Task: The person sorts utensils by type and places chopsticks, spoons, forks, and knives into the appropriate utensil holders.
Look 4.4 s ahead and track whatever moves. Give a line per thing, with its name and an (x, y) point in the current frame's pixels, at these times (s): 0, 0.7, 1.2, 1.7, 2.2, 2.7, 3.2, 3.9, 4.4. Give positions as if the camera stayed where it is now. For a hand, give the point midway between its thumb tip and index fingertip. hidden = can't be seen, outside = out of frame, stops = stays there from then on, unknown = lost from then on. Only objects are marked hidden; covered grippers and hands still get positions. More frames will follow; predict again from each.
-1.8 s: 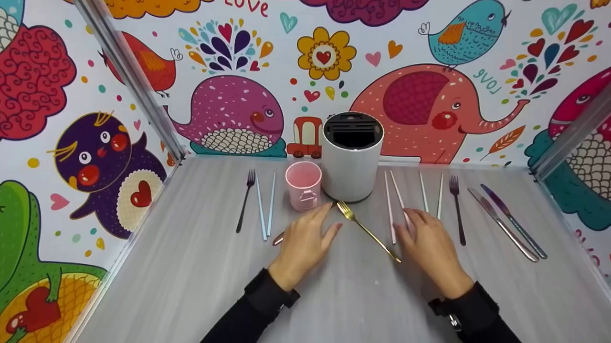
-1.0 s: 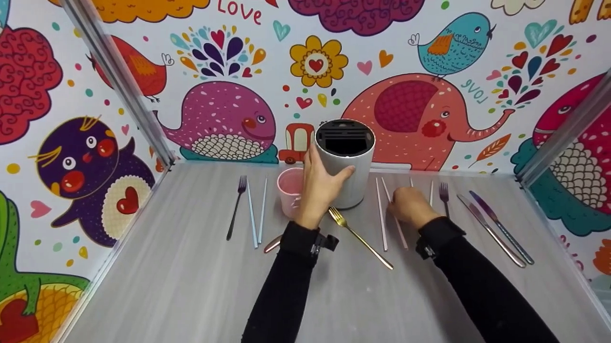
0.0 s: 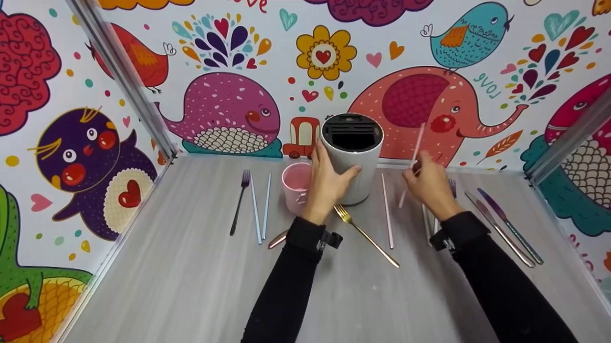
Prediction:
pink chopstick: (412, 165) (423, 90) (394, 119) (385, 130) stops
right hand: (409, 170) (414, 94) (390, 122) (379, 138) (376, 146) (382, 147) (402, 152) (395, 194) (389, 212)

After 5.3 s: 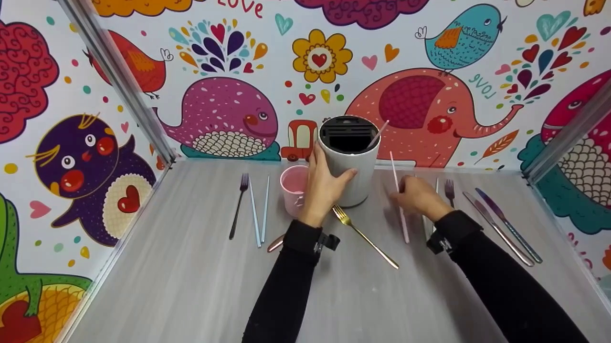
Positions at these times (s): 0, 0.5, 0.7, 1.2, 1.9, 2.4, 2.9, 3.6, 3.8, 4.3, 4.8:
pink chopstick: (399, 197) (405, 167) (410, 157) (426, 127) (413, 115) (396, 127) (389, 131) (381, 132) stops
right hand: (395, 200) (400, 175) (405, 164) (419, 132) (404, 121) (392, 131) (384, 137) (371, 147) (372, 149) (379, 151) (404, 155)

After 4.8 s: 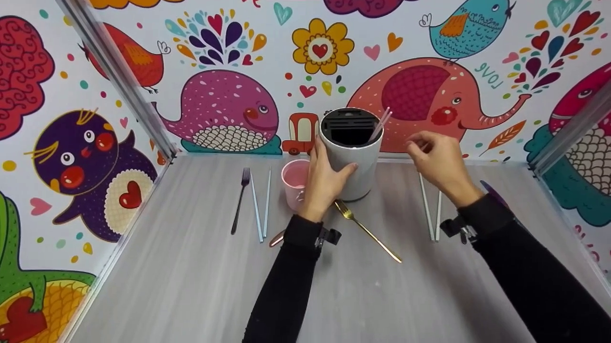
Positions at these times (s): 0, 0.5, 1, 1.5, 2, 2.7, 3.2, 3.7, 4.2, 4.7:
dark purple fork: (455, 191) (455, 191) (455, 191) (455, 209) (456, 205) (459, 160) (423, 137) (388, 111) (360, 114) (342, 116)
right hand: (407, 148) (433, 164) (458, 206) (462, 211) (459, 208) (459, 164) (420, 143) (381, 120) (357, 123) (340, 129)

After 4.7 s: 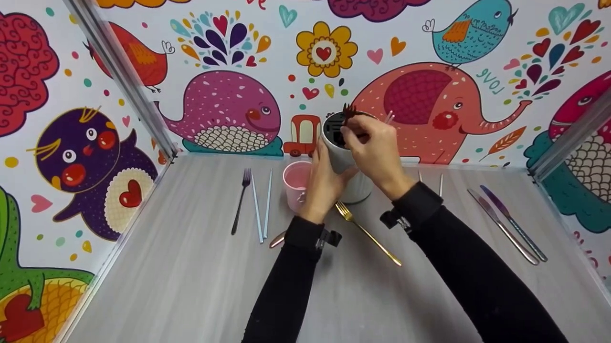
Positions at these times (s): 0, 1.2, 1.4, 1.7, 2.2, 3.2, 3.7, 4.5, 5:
silver table knife: (502, 226) (502, 226) (502, 226) (502, 226) (502, 226) (499, 223) (498, 222) (491, 218) (482, 213)
right hand: (342, 131) (334, 147) (333, 149) (337, 151) (355, 154) (451, 200) (493, 225) (491, 228) (481, 224)

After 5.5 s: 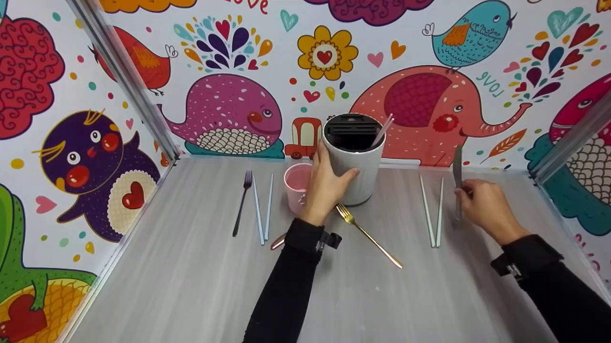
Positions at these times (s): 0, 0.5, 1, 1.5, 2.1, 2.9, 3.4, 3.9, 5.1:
silver table knife: (457, 186) (434, 178) (389, 184) (336, 168) (313, 169) (308, 189) (310, 189) hidden hidden
left hand: (339, 157) (336, 157) (319, 158) (302, 178) (303, 183) (299, 186) (300, 183) (303, 180) (337, 160)
right hand: (455, 197) (428, 190) (382, 196) (329, 177) (307, 181) (303, 195) (314, 193) (339, 204) (487, 206)

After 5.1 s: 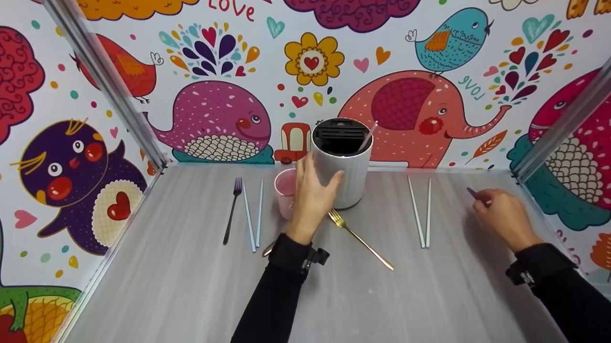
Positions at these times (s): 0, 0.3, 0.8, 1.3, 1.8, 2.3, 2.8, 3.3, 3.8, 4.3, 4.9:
pale green chopstick: (429, 213) (429, 213) (429, 213) (436, 216) (433, 190) (424, 152) (418, 115) (393, 118) (378, 131) (371, 134) (370, 136)
right hand: (473, 205) (468, 213) (430, 214) (432, 217) (430, 194) (420, 159) (412, 119) (388, 124) (370, 142) (365, 150) (390, 160)

